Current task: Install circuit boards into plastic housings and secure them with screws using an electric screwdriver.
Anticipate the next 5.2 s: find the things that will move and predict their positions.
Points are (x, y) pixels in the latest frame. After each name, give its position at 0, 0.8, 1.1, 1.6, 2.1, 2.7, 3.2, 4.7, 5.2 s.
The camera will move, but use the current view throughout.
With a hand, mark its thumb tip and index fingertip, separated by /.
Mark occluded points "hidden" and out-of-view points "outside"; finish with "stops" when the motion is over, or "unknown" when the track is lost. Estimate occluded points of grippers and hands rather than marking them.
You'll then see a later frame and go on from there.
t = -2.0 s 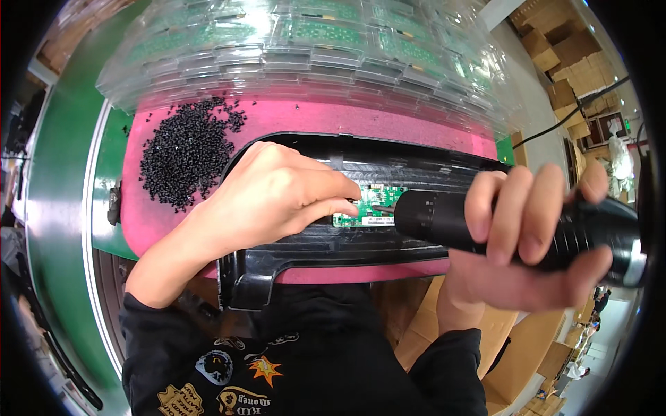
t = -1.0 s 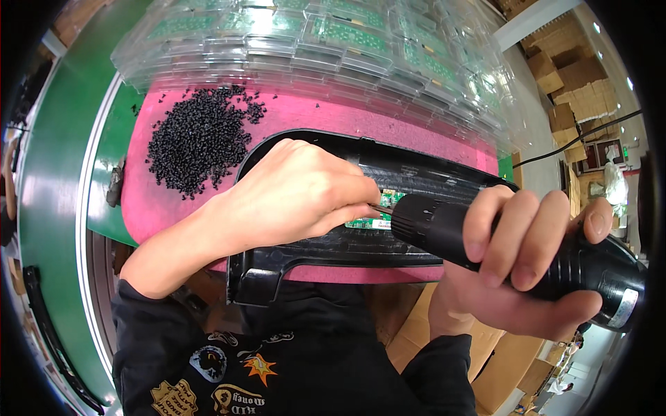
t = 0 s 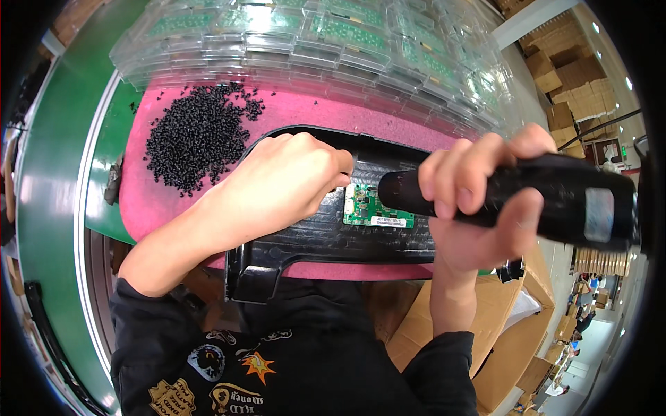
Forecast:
black electric screwdriver: (510, 198) (491, 147) (502, 194) (506, 237) (487, 226) (501, 242) (519, 252) (507, 226) (506, 237)
left hand: (335, 180)/(334, 173) (333, 187)/(334, 173) (344, 192)/(344, 180) (359, 204)/(366, 191) (349, 192)/(343, 179) (346, 205)/(344, 186) (364, 240)/(377, 176) (357, 221)/(366, 191) (355, 217)/(360, 197)
right hand: (552, 211)/(522, 128) (437, 143)/(437, 91) (544, 212)/(508, 115) (577, 317)/(579, 191) (472, 259)/(473, 169) (536, 314)/(520, 182) (577, 300)/(571, 203) (592, 255)/(568, 168) (601, 291)/(588, 192)

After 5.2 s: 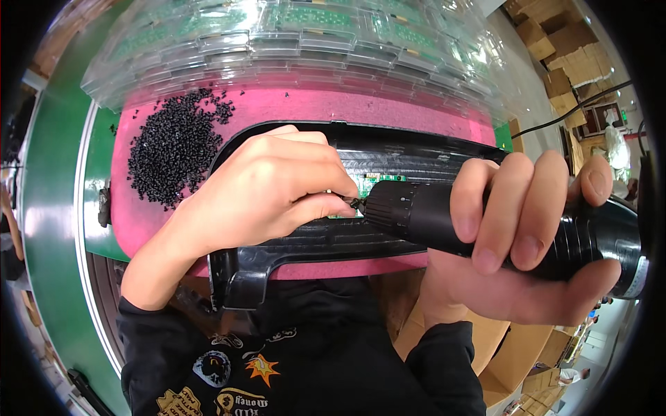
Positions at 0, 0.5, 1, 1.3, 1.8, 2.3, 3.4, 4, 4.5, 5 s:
black electric screwdriver: (505, 224) (527, 200) (524, 204) (524, 189) (466, 123) stops
black plastic housing: (359, 198) (359, 198) (365, 201) (364, 197) (368, 234) (45, 106) hidden hidden hidden hidden
green circuit board: (364, 189) (364, 189) (364, 189) (364, 189) (367, 242) (52, 202) hidden hidden hidden hidden
clear plastic tray: (297, 17) (297, 17) (297, 17) (297, 17) (297, 17) (297, 17) hidden (567, 396) (482, 411) outside
left hand: (337, 211)/(338, 189) (333, 193)/(348, 157) (301, 147)/(309, 116) (295, 146)/(296, 115) (304, 200)/(298, 182) (49, 265)/(38, 252) (24, 216)/(18, 204) (455, 297)/(465, 294) (489, 317)/(492, 317) (499, 326)/(499, 326)
right hand: (618, 297)/(604, 167) (564, 201)/(533, 131) (536, 193)/(514, 144) (519, 185)/(503, 135) (558, 167)/(534, 144) (494, 114)/(533, 77) unknown

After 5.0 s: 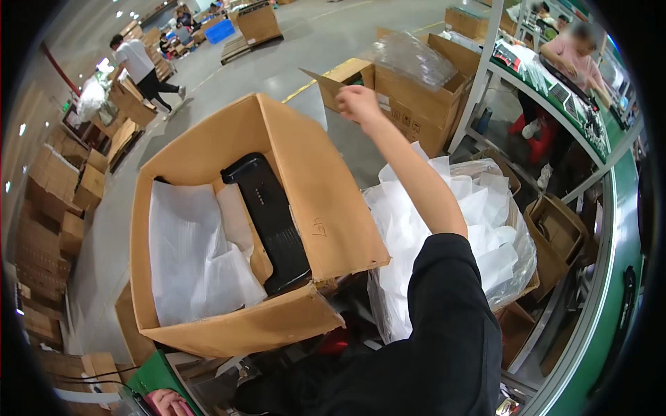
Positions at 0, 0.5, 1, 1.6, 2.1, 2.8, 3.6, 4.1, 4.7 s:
black plastic housing: (273, 222) (274, 222) (240, 207) (202, 409) outside stops
left hand: (175, 403)/(176, 397) outside outside outside outside outside outside outside outside
right hand: (337, 94)/(337, 93) (241, 209)/(242, 197) (227, 208)/(234, 208) (187, 378)/(183, 383) outside outside outside outside outside

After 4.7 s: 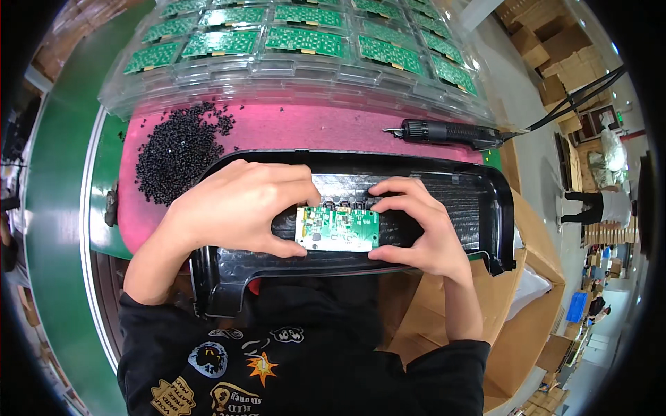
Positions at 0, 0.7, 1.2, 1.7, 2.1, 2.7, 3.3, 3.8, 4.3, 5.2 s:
black electric screwdriver: (450, 133) (450, 133) (450, 133) (464, 120) (469, 100) (465, 217) (412, 313) (402, 272) (481, 201) (465, 168)
bunch of small black screws: hidden hidden hidden (232, 126) (224, 116) (326, 196) (335, 195) (329, 202) (366, 204) (340, 207)
left hand: (293, 244)/(307, 201) (296, 236)/(303, 194) (239, 124)/(235, 105) (221, 127)/(229, 116) (234, 119)/(240, 106) (306, 193)/(307, 176) (313, 200)/(328, 169) (311, 202)/(318, 184) (303, 195)/(301, 181) (289, 216)/(293, 208)
right hand: (375, 251)/(379, 206) (372, 236)/(374, 196) (483, 163)/(493, 140) (500, 125)/(527, 114) (518, 85)/(485, 56) (608, 230)/(556, 125) (568, 396)/(591, 242) (575, 377)/(573, 190) (578, 230)/(488, 132) (502, 177)/(435, 124)

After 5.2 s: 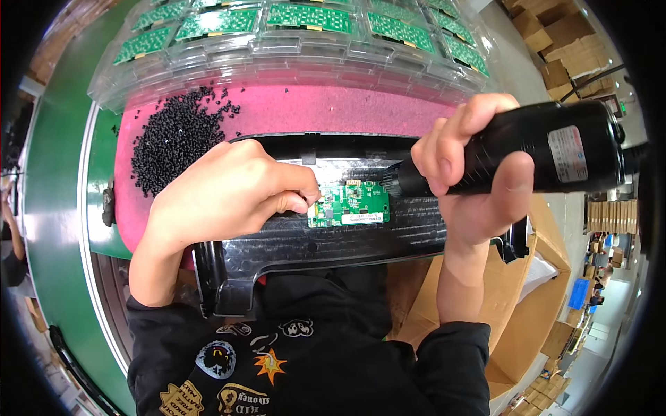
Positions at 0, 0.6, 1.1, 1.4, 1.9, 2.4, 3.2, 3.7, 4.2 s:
black electric screwdriver: (505, 154) (491, 228) (485, 259) (465, 193) (443, 165) (432, 159) (459, 217) (481, 224) (454, 227)
bunch of small black screws: (360, 195) (339, 197) (326, 201) (295, 193) hidden hidden (312, 199) (323, 197) hidden
left hand: (298, 205)/(302, 195) (315, 202)/(315, 183) (315, 196)/(329, 186) (298, 170)/(286, 164) (288, 168)/(277, 164) (286, 173)/(276, 166) (314, 197)/(310, 181) (320, 202)/(316, 176) (303, 173)/(298, 158)
right hand: (539, 166)/(459, 103) (602, 317)/(586, 186) (585, 375)/(607, 219) (585, 278)/(493, 116) (528, 189)/(404, 91) (461, 189)/(375, 91) (626, 276)/(574, 145) (609, 277)/(558, 150) (567, 278)/(455, 144)

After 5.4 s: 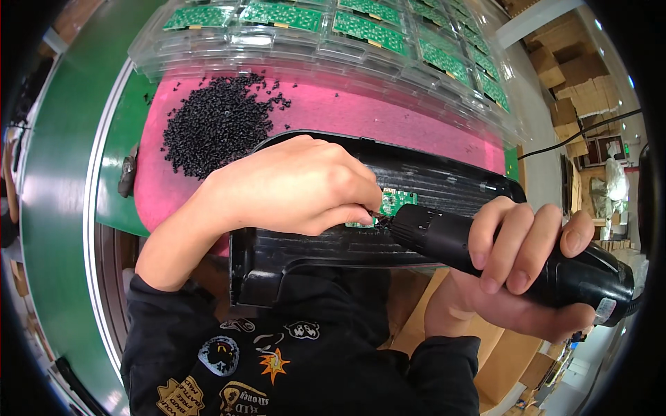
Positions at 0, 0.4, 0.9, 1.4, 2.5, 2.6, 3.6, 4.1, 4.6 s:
black electric screwdriver: (510, 255) (502, 234) (494, 234) (514, 252) (523, 229) (520, 222) (481, 154) (465, 132) (465, 132)
white foam sheet: (530, 303) (530, 303) (530, 303) (530, 303) (530, 303) (530, 303) (530, 303) (494, 295) (573, 330)
left hand: (361, 221)/(360, 207) (345, 200)/(339, 187) (351, 188)/(342, 176) (354, 210)/(360, 196) (337, 118)/(342, 87) (332, 123)/(343, 97) unknown
right hand: (578, 345)/(575, 240) (558, 310)/(515, 197) (468, 298)/(432, 186) (572, 353)/(563, 231) (551, 251)/(511, 193) (545, 238)/(504, 180) (563, 291)/(575, 295) (480, 319)/(466, 313) (590, 343)/(594, 350)

